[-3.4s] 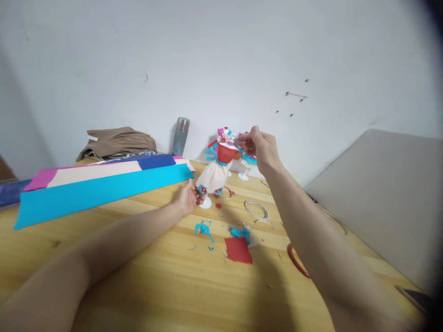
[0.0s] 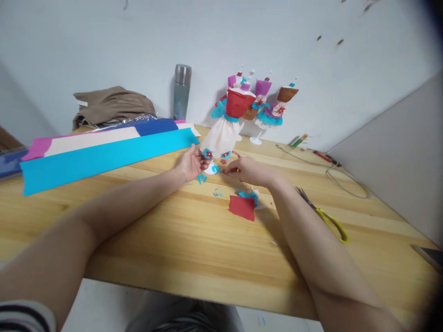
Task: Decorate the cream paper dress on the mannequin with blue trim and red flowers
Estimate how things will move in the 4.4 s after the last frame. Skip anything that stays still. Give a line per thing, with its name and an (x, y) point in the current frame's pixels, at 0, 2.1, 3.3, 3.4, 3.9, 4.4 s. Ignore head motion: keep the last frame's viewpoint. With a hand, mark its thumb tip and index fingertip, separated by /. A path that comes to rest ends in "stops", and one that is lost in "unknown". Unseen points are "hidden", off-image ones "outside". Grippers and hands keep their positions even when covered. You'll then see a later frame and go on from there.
left hand: (194, 145)/(204, 151) (209, 149)/(216, 150) (221, 158)/(217, 160) (221, 157)/(217, 159) (206, 152)/(210, 155) (197, 150)/(208, 161)

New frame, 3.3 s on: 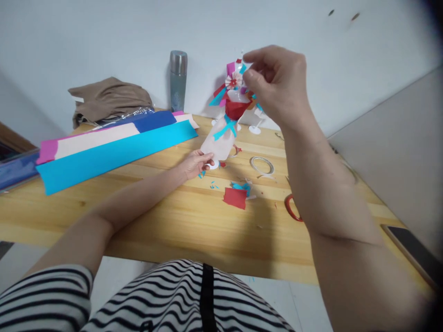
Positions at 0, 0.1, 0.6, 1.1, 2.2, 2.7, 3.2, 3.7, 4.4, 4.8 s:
white tape roll: (262, 166) (262, 166) (262, 166) (262, 166) (263, 166) (267, 161) (262, 176) (264, 181) (261, 177) (256, 179)
left hand: (218, 154)/(213, 156) (217, 154)/(213, 156) (204, 147)/(207, 151) (194, 146)/(206, 157) (227, 188)/(221, 190) (228, 180)/(224, 188) (237, 173)/(245, 164) (242, 181)/(250, 160) (241, 179)/(253, 168) (239, 173)/(242, 168)
right hand: (249, 76)/(240, 63) (259, 82)/(253, 67) (216, 172)/(214, 173) (215, 182)/(215, 187) (265, 170)/(265, 171) (268, 163)/(269, 166) (276, 184)/(279, 183) (276, 193)/(281, 190) (268, 186)/(275, 188) (265, 190)/(273, 190)

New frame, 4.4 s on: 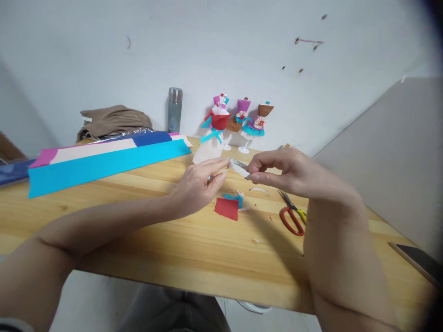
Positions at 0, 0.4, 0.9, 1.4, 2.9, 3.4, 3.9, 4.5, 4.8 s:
white tape roll: (240, 168) (238, 172) (234, 171) (235, 173) (243, 183) (240, 182) (240, 179) (244, 182) (242, 182)
scissors with red and yellow handles: (292, 214) (292, 214) (292, 214) (292, 214) (297, 216) (305, 207) (273, 235) (267, 223) (264, 223)
left hand: (225, 174)/(235, 165) (224, 171)/(227, 168) (220, 173)/(229, 171) (222, 177)/(223, 181) (237, 189)/(226, 188) (235, 187)/(224, 186) (235, 184)/(226, 185) (239, 192)/(224, 192) (239, 193)/(227, 193)
right hand: (248, 176)/(257, 182) (246, 180)/(256, 185) (239, 180)/(250, 185) (245, 181)/(253, 186) (294, 223)/(289, 210) (288, 219)/(267, 205) (310, 237)/(249, 230) (275, 211)/(237, 213) (268, 210)/(242, 219)

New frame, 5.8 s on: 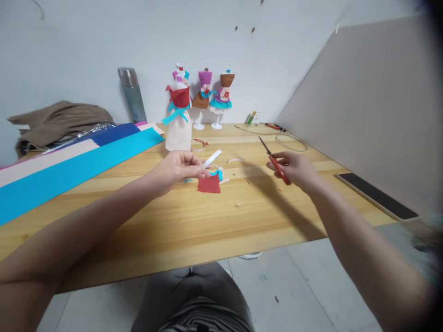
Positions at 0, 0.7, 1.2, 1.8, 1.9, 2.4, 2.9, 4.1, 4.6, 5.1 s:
mannequin in cream paper dress with red bodice: (179, 124) (179, 124) (179, 124) (179, 124) (179, 124) (179, 124) (179, 124) (172, 127) (181, 127) (189, 126)
white tape roll: (213, 159) (221, 162) hidden hidden hidden hidden hidden (224, 158) stops
scissors with red and yellow handles: (276, 163) (258, 175) stops
small cut piece of tape: hidden hidden (198, 167) (201, 166) (200, 166) (203, 169) (199, 170) (168, 50) (171, 58) (182, 58)
left hand: (211, 175)/(199, 173) (209, 169)/(197, 171) (201, 165)/(195, 167) (203, 167)/(197, 170) (202, 167)/(197, 169) (200, 167)/(195, 171) (197, 170)/(190, 173) unknown
right hand: (262, 165)/(267, 163) (230, 152)/(224, 153) unknown

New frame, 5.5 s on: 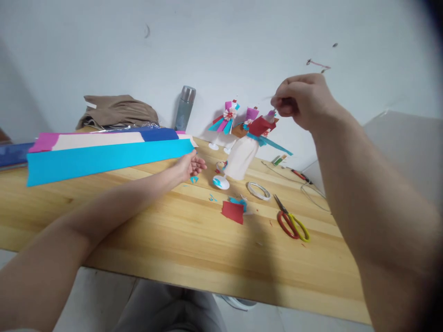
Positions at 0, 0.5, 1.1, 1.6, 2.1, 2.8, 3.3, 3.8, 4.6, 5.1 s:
mannequin in cream paper dress with red bodice: (246, 150) (228, 147) stops
small cut piece of tape: (268, 98) (250, 100) (235, 136) (220, 172) (215, 170) (211, 169) stops
left hand: (194, 151)/(202, 161) (200, 158)/(208, 167) (208, 165)/(210, 166) stops
right hand: (275, 99)/(280, 101) (249, 101)/(254, 100) (249, 97)/(261, 101) (222, 169)/(230, 174) (216, 168)/(220, 173) (215, 166)/(214, 170) (215, 166)/(213, 169) (216, 165)/(214, 170) stops

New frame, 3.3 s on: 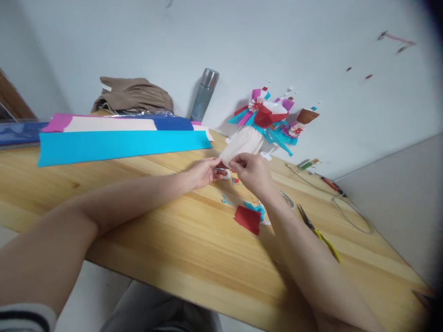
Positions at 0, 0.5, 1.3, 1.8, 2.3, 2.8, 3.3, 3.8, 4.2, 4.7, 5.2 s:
right hand: (232, 163)/(229, 167) (233, 163)/(230, 167) (232, 160)/(229, 164) (235, 160)/(230, 167) (239, 162)/(230, 161) (237, 164)/(231, 160) (237, 162)/(236, 159) (240, 157)/(234, 151) (286, 93)/(282, 86) (291, 93)/(289, 92) (299, 95)/(298, 94)

